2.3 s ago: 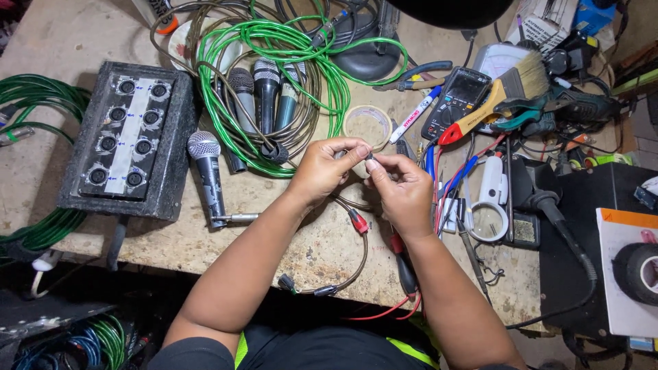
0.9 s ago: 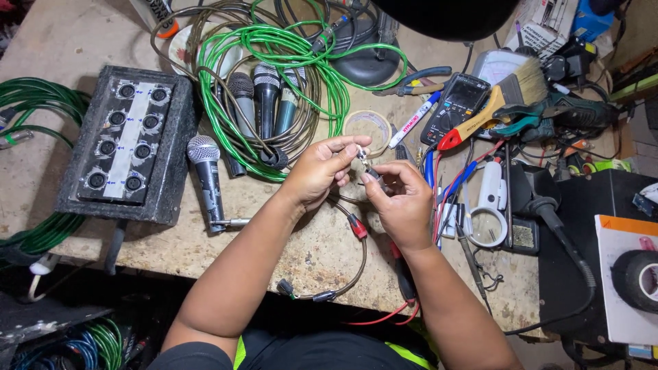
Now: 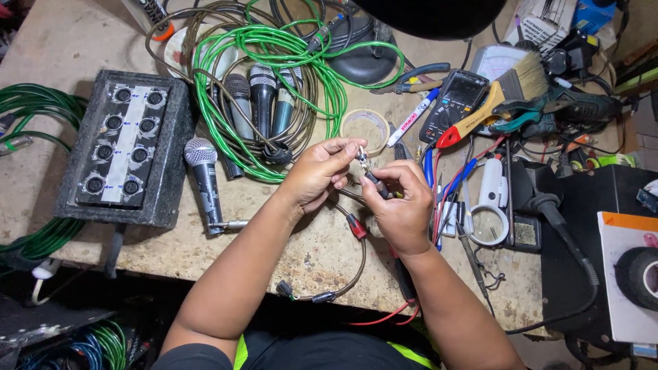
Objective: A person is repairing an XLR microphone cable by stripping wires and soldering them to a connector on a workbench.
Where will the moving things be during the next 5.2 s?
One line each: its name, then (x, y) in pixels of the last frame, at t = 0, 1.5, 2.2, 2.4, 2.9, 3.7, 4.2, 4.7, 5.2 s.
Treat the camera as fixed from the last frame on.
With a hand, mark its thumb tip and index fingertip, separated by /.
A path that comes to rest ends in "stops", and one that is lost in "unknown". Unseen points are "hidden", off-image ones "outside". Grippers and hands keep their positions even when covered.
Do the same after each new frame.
left hand: (355, 145)/(364, 141) (354, 145)/(358, 140) (358, 148)/(364, 139) (366, 155)/(368, 140) (370, 174)/(372, 142) (370, 175)/(371, 148) (366, 172)/(366, 145) (371, 175)/(370, 150) (358, 147)/(361, 144)

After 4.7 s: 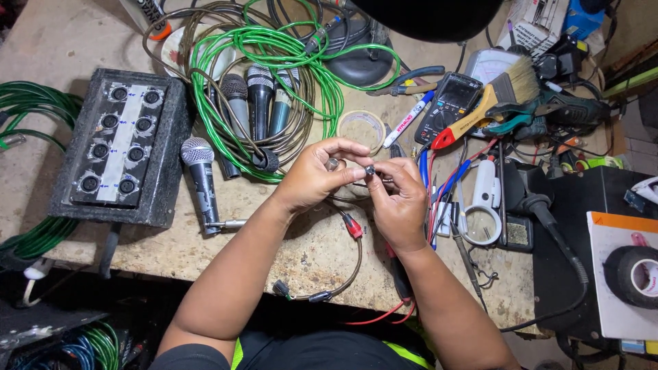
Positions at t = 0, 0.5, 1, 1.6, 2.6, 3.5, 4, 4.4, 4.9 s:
left hand: (368, 175)/(368, 150) (355, 147)/(358, 144) (354, 149)/(358, 148) (354, 146)/(358, 147) (356, 150)/(361, 145) (356, 155)/(355, 139) (358, 154)/(358, 144) stops

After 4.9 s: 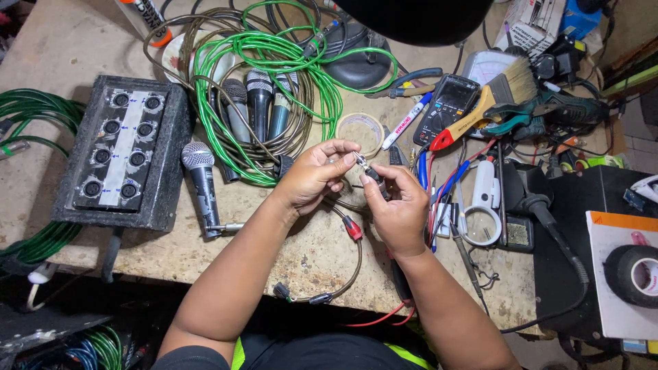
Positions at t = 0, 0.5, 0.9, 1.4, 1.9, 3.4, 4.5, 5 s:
male XLR connector on brown cable: (366, 168) (364, 162) (368, 164) (357, 185) (396, 171) (408, 158) (408, 161) (412, 165)
female XLR connector on brown cable: (282, 291) (282, 291) (282, 291) (281, 287) (352, 139) (371, 140) (376, 156) (367, 134)
left hand: (355, 155)/(358, 146) (354, 159)/(356, 149) (334, 179)/(333, 171) (275, 297)/(278, 285) (349, 137)/(355, 127) (378, 150)/(374, 128) (383, 163)/(382, 147) (362, 127)/(366, 122)
right hand: (364, 176)/(372, 166) (364, 171)/(368, 161) (366, 172)/(373, 165) (339, 195)/(338, 193) (368, 175)/(365, 166) (390, 150)/(387, 146) stops

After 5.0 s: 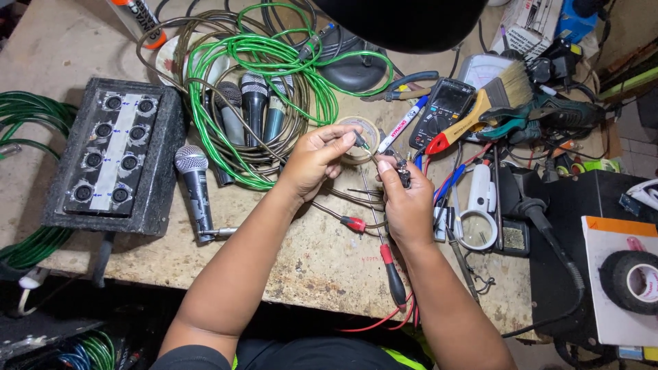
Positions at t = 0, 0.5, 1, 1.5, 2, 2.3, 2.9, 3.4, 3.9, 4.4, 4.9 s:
male XLR connector on brown cable: (403, 173) (396, 178) (395, 175) (391, 181) (399, 180) (391, 183) (397, 176) (397, 173) (401, 173) (403, 173) (406, 175)
female XLR connector on brown cable: (360, 141) (359, 147) (365, 154) (368, 156) (371, 164) (366, 158) stops
left hand: (354, 134)/(358, 129) (355, 138)/(362, 138) (364, 148)/(367, 134) (365, 155)/(372, 144) (375, 171)/(374, 155) (374, 158)/(376, 143) (371, 154)/(370, 147) (360, 144)/(361, 146) (362, 143)/(361, 150) (365, 146)/(363, 153) (365, 149)/(367, 148)
right hand: (381, 160)/(379, 152) (372, 170)/(374, 163) (371, 166)/(373, 162) (373, 168)/(376, 167) (377, 166)/(379, 162) (369, 167)/(374, 165) (379, 169)/(379, 171) (365, 176)/(368, 159) (373, 170)/(373, 160) (377, 170)/(376, 160) (375, 168)/(379, 153)

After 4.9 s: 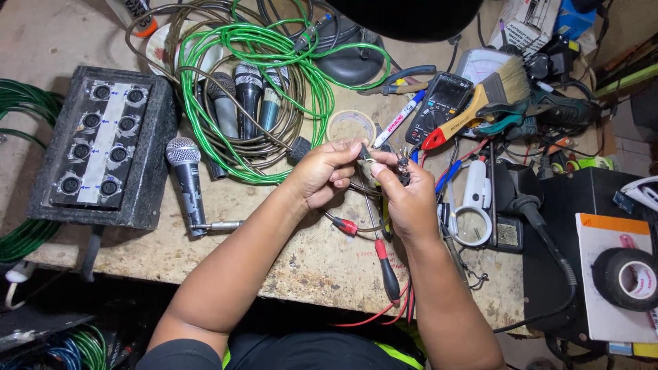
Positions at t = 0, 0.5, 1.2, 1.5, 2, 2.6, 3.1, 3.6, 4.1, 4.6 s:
male XLR connector on brown cable: (403, 171) (395, 179) (392, 182) (387, 185) (384, 185) (383, 185) (389, 176) stops
female XLR connector on brown cable: (364, 153) (359, 145) (358, 157) (354, 153) (355, 150) (355, 149) (362, 161) (362, 159) (362, 157) (353, 142)
left hand: (361, 144)/(364, 143) (354, 138)/(364, 127) (356, 140)/(367, 143) (352, 134)/(363, 132) (351, 136)/(363, 131) (353, 135)/(359, 133) (371, 171)/(365, 151) (371, 168)/(364, 150) (369, 170)/(361, 151) (364, 149)/(358, 126)
right hand: (372, 163)/(376, 148) (359, 176)/(366, 163) (361, 174)/(368, 165) (356, 177)/(362, 169) (354, 178)/(363, 173) (354, 178)/(364, 175) (363, 171)/(371, 169) stops

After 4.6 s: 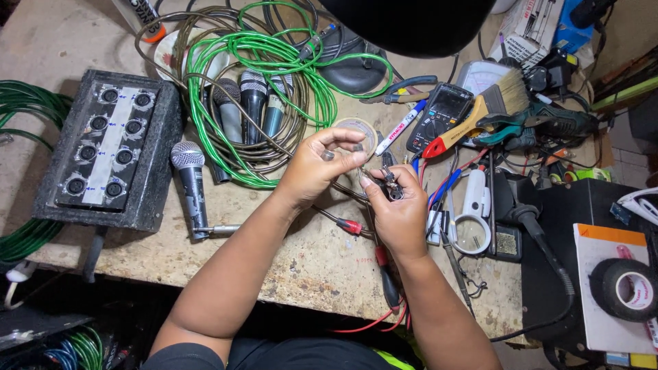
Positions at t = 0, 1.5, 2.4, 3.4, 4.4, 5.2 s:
female XLR connector on brown cable: (357, 149) (362, 164) (368, 164) (360, 151) (364, 154) (371, 164)
left hand: (368, 156)/(362, 133) (371, 177)/(367, 154) (374, 175)/(376, 154) (367, 151)/(365, 135) (359, 147)/(366, 139) (369, 152)/(368, 144)

